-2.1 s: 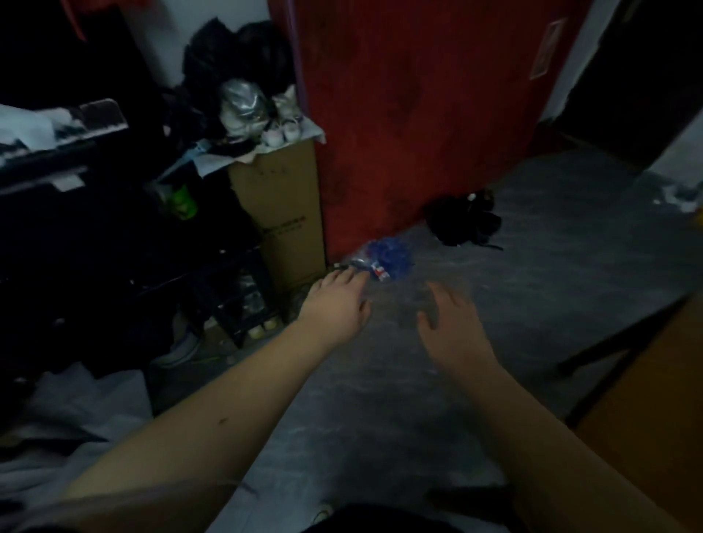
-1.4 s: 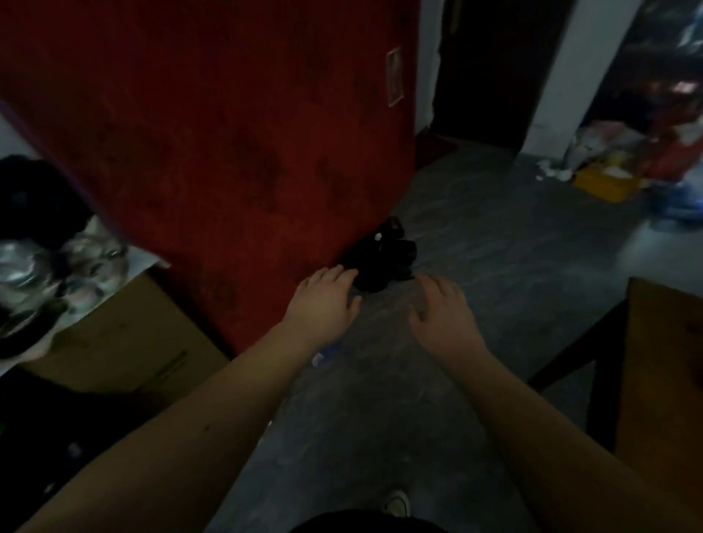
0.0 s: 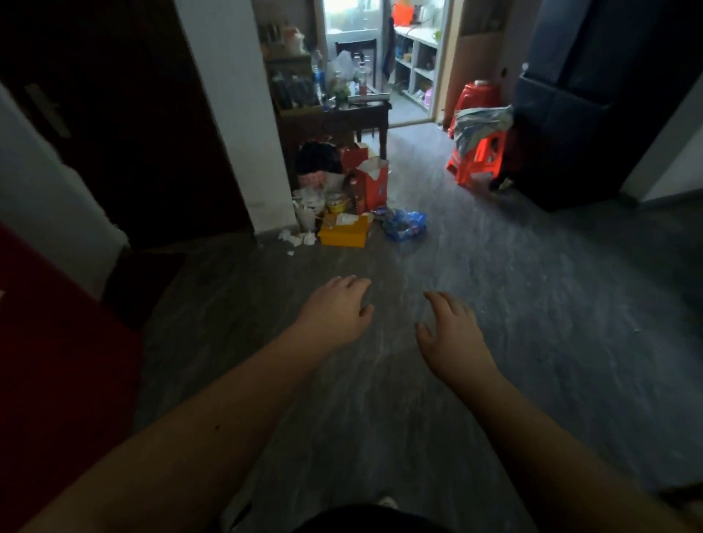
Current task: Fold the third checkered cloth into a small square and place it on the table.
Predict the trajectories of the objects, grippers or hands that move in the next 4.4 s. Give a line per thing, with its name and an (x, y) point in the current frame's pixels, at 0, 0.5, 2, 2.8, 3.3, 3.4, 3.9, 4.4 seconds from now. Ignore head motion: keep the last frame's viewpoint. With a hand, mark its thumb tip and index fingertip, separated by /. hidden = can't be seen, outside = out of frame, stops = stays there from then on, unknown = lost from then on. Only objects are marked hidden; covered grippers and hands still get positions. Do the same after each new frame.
left hand: (373, 304)/(367, 274) (520, 223)/(524, 209) outside outside outside outside outside outside
right hand: (418, 325)/(429, 294) (556, 251)/(574, 237) outside outside outside outside outside outside

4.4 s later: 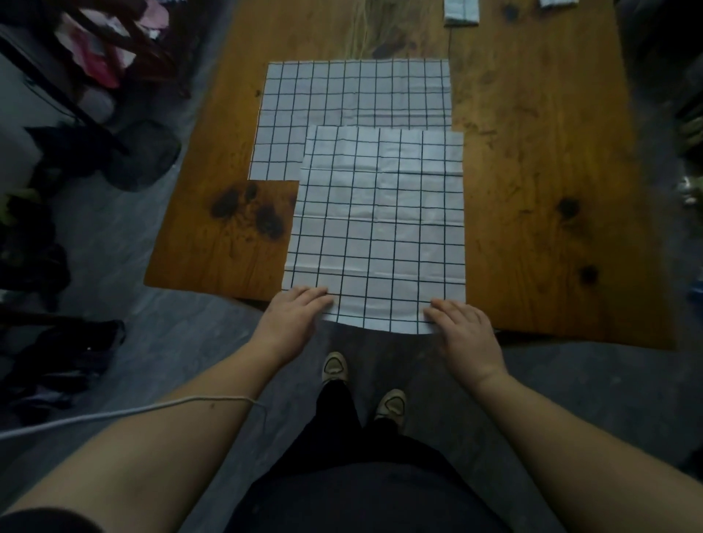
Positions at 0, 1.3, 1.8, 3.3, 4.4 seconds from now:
white checkered cloth: (379, 224) (379, 162) (382, 158) (389, 153) (381, 154)
left hand: (309, 322)/(327, 296) (327, 113)/(334, 113) (334, 133)/(336, 100) (345, 209)/(354, 186) (365, 218)/(368, 189)
right hand: (437, 336)/(425, 306) (448, 118)/(444, 129) (445, 143)/(459, 130) (475, 186)/(482, 187) (391, 227)/(403, 198)

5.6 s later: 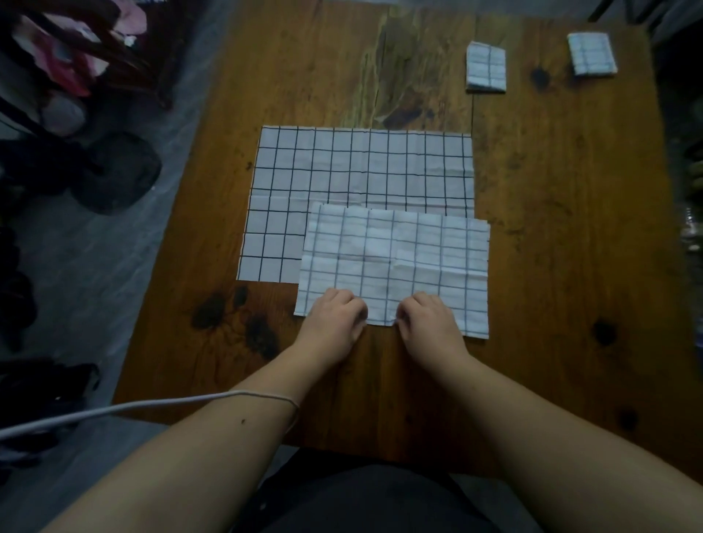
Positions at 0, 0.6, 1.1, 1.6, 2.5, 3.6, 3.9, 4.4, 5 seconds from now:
white checkered cloth: (395, 267) (414, 274) (540, 354) outside (659, 329) (509, 295) (528, 241) (574, 390) (646, 459)
left hand: (366, 318)/(367, 312) (402, 303)/(403, 295) (624, 239)/(627, 245) unknown
right hand: (395, 317)/(395, 315) (427, 308)/(426, 310) outside unknown

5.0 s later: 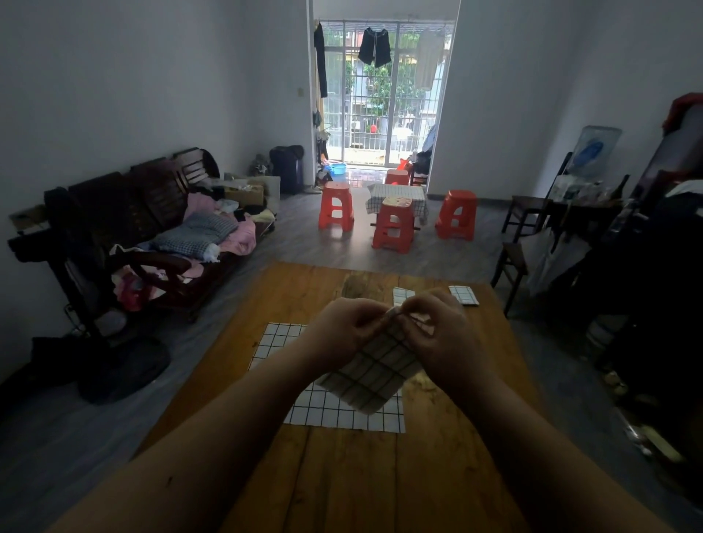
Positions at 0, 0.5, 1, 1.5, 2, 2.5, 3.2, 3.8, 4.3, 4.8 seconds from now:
white checkered cloth: (373, 366) (380, 368) (366, 360) (363, 375) (394, 348) (368, 365) (397, 344) (396, 345) (394, 355) (388, 371)
left hand: (387, 318)/(399, 318) (386, 304)/(392, 308) (364, 297)/(368, 300) (378, 316)/(379, 333) (334, 354)/(344, 363) (380, 326)/(384, 334) (372, 344)/(380, 338) (378, 320)/(390, 320) (381, 318)/(382, 319) (383, 327)/(384, 327)
right hand: (398, 318)/(399, 314) (401, 311)/(397, 315) (408, 322)/(405, 314) (379, 312)/(375, 310) (425, 286)/(419, 287) (385, 316)/(378, 318) (421, 298)/(414, 299) (427, 293)/(421, 296) (400, 321)/(397, 313) (389, 334)/(391, 335)

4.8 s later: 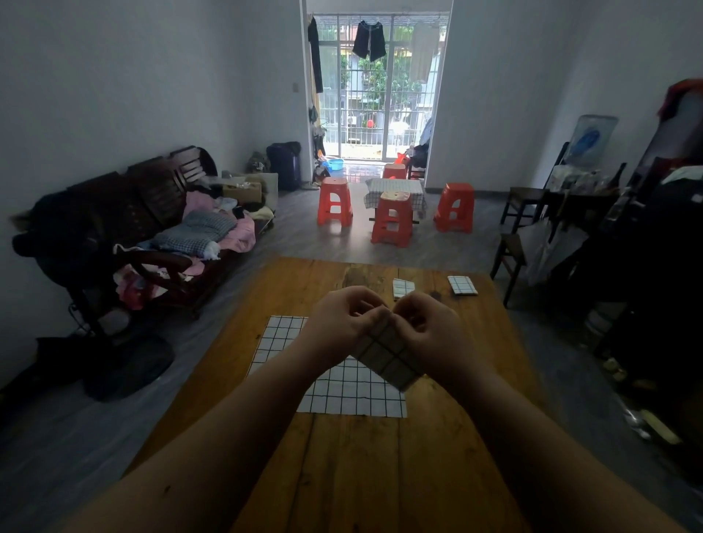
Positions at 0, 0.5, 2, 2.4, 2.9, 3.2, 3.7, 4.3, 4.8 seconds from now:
white checkered cloth: (389, 352) (388, 356) (378, 337) (387, 348) (368, 368) (361, 406) (304, 523) outside outside
left hand: (383, 310)/(384, 310) (379, 314)/(380, 317) (372, 289)/(374, 293) (385, 305)/(388, 309) (357, 320)/(361, 327) (359, 356)/(359, 360) (261, 482)/(269, 483) outside outside
right hand: (389, 317)/(391, 317) (393, 315)/(391, 315) (410, 325)/(404, 327) (404, 326)/(400, 320) (402, 360)/(395, 363) (360, 371)/(358, 370) (316, 474)/(316, 482) outside outside

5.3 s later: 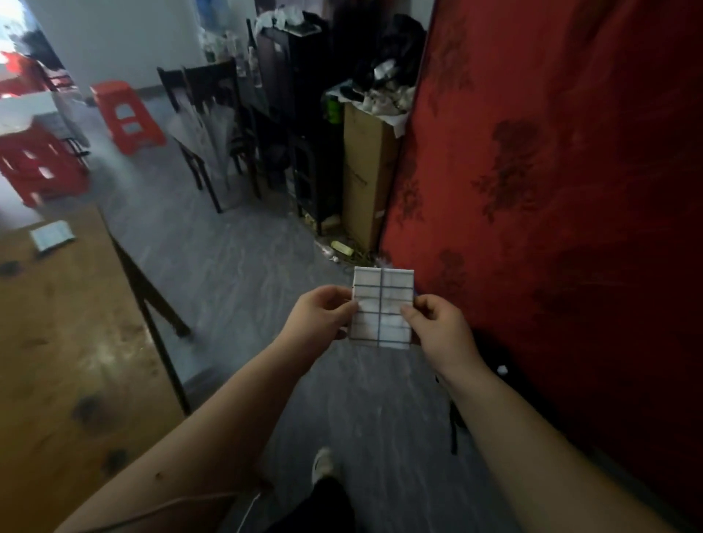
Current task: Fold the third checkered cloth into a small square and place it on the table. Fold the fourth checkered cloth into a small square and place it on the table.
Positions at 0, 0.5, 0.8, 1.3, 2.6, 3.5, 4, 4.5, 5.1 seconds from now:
white checkered cloth: (382, 308) (302, 161) (256, 130) (186, 81) outside outside outside outside outside
left hand: (356, 303)/(360, 302) (289, 171)/(292, 170) (243, 140)/(245, 137) (176, 87)/(176, 89) outside outside outside outside outside
right hand: (401, 306)/(401, 313) (324, 171)/(321, 173) (276, 140)/(272, 143) (199, 85)/(197, 86) outside outside outside outside outside

